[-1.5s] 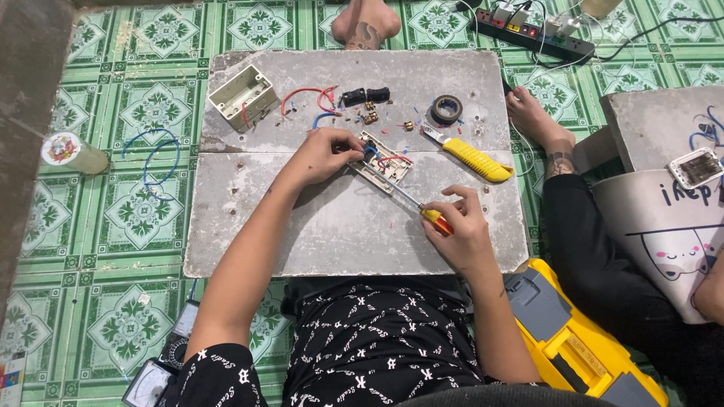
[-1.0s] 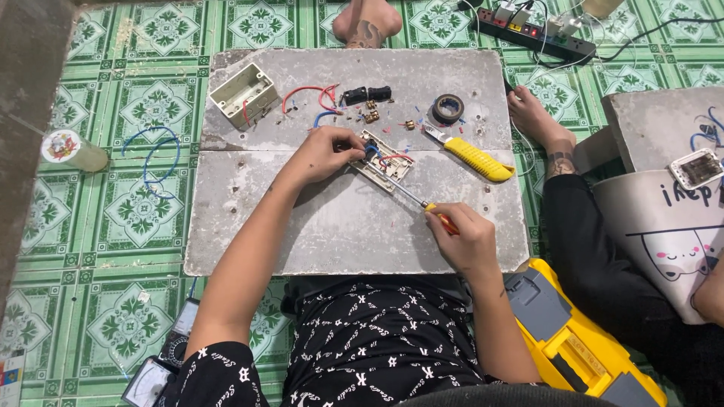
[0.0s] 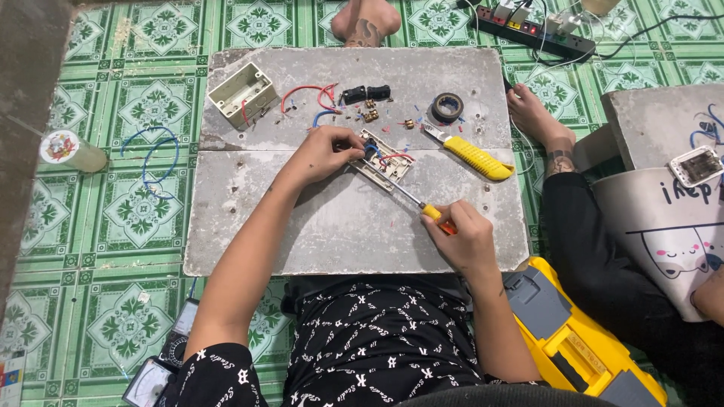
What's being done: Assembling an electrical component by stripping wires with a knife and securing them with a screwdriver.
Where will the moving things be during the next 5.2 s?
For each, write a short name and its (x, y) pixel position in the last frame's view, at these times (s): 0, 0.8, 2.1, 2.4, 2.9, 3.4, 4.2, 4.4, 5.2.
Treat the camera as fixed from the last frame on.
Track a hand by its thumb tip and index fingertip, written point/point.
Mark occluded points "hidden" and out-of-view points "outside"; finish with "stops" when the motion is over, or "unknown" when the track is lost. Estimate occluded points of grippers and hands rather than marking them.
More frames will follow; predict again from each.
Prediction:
right hand: (426, 217)/(442, 226) (432, 217)/(440, 212) (429, 214)/(435, 207) (424, 218)/(433, 207) (431, 217)/(435, 217) (429, 216)/(435, 214) (428, 215)/(438, 213) (428, 211)/(442, 203) (428, 216)/(439, 210)

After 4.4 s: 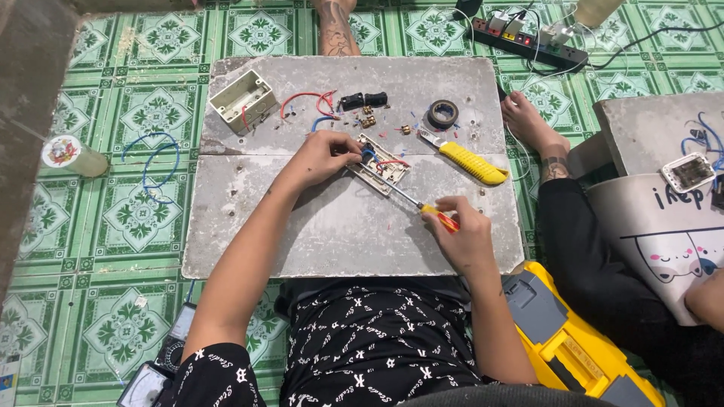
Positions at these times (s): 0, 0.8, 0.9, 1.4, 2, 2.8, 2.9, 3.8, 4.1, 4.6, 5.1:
right hand: (425, 215)/(438, 206) (425, 220)/(435, 214) (425, 218)/(436, 212) (429, 220)/(438, 214) (426, 219)/(437, 212) (430, 221)/(430, 217) (430, 220)/(428, 216) (425, 222)/(424, 219) (424, 220)/(425, 215) (431, 220)/(435, 215) (430, 220)/(433, 216)

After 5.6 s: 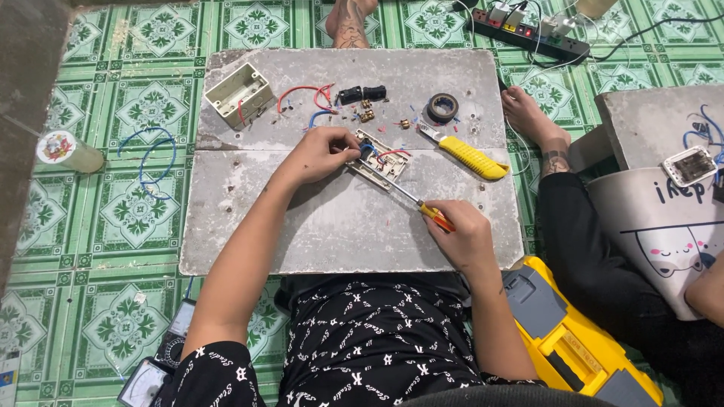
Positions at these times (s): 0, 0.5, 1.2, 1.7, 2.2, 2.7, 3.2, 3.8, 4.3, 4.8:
screwdriver with yellow and red handle: (409, 197) (407, 198) (405, 197) (407, 196) (406, 196) (405, 198) (403, 198) (401, 199) (404, 200) (402, 218)
right hand: (427, 216)/(425, 203) (422, 218)/(424, 208) (420, 219)/(421, 204) (422, 217)/(425, 201) (423, 220)/(425, 204) (418, 219)/(417, 210) (421, 223)/(420, 207) (414, 221)/(415, 207) (416, 224)/(417, 207) (417, 236)/(412, 220)

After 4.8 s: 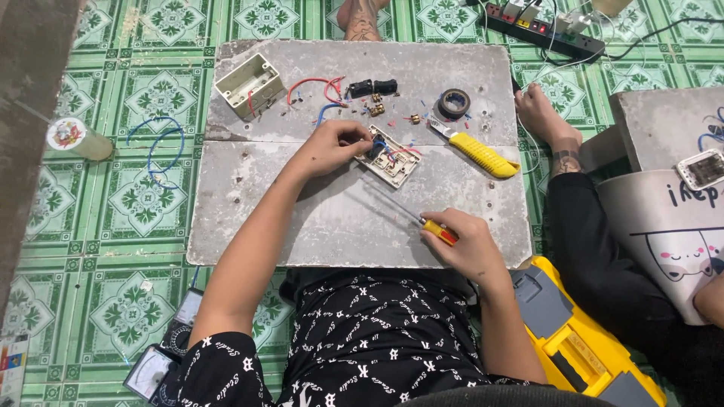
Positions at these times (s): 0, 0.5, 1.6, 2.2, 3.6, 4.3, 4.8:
screwdriver with yellow and red handle: (411, 214) (476, 187) (445, 174) (415, 150) stops
joined red and blue wire: (338, 103) (338, 103) (333, 104) (331, 104) (335, 88) (396, 126) (410, 117)
left hand: (371, 144)/(375, 140) (351, 121)/(366, 127) (304, 106)/(311, 112) (311, 103)/(327, 106) (319, 100)/(323, 92) (372, 126)/(378, 126) (367, 121)/(367, 111)
right hand: (425, 232)/(421, 216) (479, 211)/(485, 196) (461, 169)/(480, 196) (423, 121)/(447, 162) (401, 134)/(386, 122) (396, 131)/(390, 135) (411, 121)/(401, 129)

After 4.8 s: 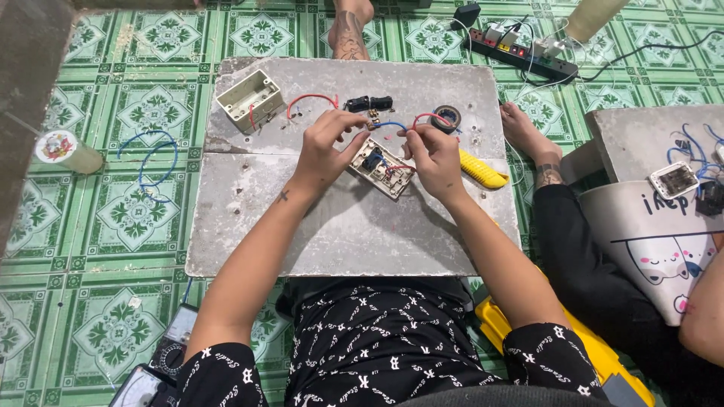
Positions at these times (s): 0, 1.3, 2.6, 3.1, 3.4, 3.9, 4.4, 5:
white socket faceplate with wiring: (382, 168) (382, 168) (373, 179) (374, 179) (374, 179) (374, 180) (377, 183) (372, 164)
joined red and blue wire: (408, 128) (401, 139) (402, 137) (397, 143) (393, 144) (387, 144) (383, 149) (364, 122)
left hand: (369, 131)/(370, 122) (366, 131)/(365, 130) (366, 167)/(379, 154) (366, 169)/(377, 155) (366, 170)/(378, 155) (368, 169)/(378, 156) (371, 173)/(378, 155) (369, 152)/(370, 142)
right hand: (411, 131)/(401, 139) (399, 142)/(400, 150) (405, 143)/(403, 144) (401, 150)/(399, 151) (397, 150)/(392, 149) (393, 153)/(387, 146) (395, 160)/(388, 149) (407, 153)/(402, 132)

